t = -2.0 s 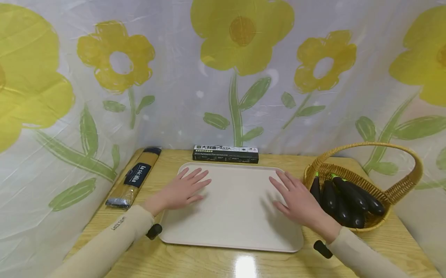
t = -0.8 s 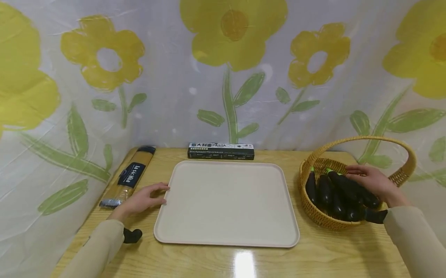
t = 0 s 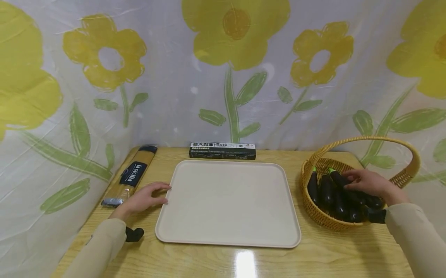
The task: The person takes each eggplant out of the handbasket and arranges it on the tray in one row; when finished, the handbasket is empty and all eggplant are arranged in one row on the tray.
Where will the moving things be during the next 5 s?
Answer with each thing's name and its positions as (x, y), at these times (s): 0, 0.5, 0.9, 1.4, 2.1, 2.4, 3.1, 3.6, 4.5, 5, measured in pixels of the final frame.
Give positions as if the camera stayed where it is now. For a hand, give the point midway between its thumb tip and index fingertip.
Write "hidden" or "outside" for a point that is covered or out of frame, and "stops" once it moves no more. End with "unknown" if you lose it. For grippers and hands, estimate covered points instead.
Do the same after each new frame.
dark purple eggplant: (344, 186) (343, 186) (345, 185) (348, 192) (339, 218) (331, 224) (288, 203) (260, 184) (208, 182) (199, 187)
right hand: (334, 180) (330, 184) (332, 182) (334, 180) (327, 210) (320, 215) (278, 197) (250, 178) (200, 177) (190, 182)

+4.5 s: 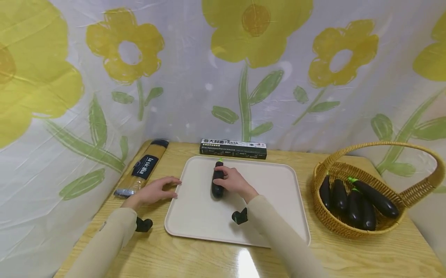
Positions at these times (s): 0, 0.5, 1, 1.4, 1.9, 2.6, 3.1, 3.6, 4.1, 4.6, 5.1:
dark purple eggplant: (218, 180) (209, 184) (205, 185) stops
right hand: (209, 174) (200, 178) (197, 179) (197, 179) (195, 180) (194, 181) (194, 181) (205, 180) (247, 189) (309, 188) (344, 172)

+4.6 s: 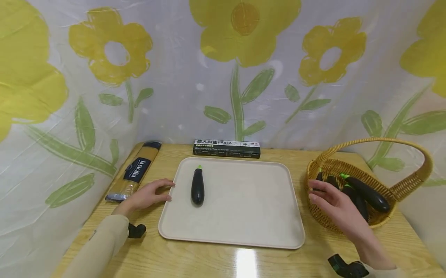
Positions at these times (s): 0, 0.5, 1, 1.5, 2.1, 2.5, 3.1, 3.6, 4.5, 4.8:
dark purple eggplant: (332, 181) (332, 181) (332, 181) (332, 181) (332, 181) (332, 181) (332, 193) (332, 193) (345, 193) (346, 200)
right hand: (302, 186) (336, 169) (338, 166) (333, 162) (326, 166) (320, 174) (317, 180) (316, 182) (331, 179) (329, 187)

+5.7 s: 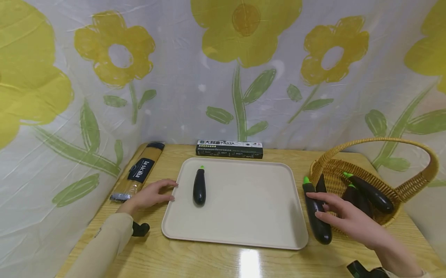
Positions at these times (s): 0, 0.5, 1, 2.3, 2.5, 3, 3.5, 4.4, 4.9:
dark purple eggplant: (317, 212) (288, 194) (254, 190) (214, 186) stops
right hand: (305, 201) (277, 187) (242, 184) (205, 182) stops

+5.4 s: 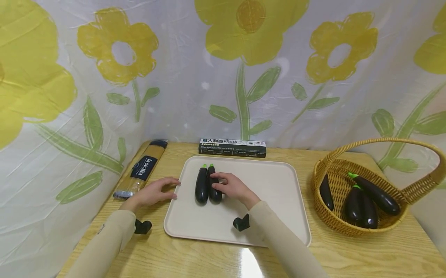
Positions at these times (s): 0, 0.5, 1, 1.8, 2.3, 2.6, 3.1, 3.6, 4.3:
right hand: (207, 179) (228, 180) (284, 193) (343, 160) (330, 162) (325, 165) (319, 174) (314, 179) (320, 175)

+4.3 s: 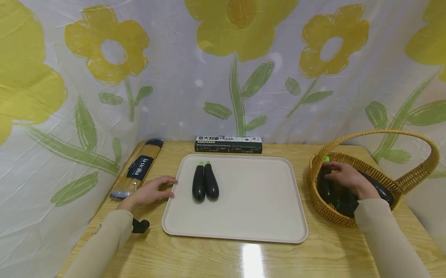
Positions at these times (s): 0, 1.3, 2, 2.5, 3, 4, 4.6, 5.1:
dark purple eggplant: (325, 181) (335, 174) (330, 192) (321, 200) (292, 194) (236, 181) (225, 181) (223, 181)
right hand: (315, 169) (325, 167) (321, 183) (312, 190) (281, 186) (226, 176) (216, 176) (215, 176)

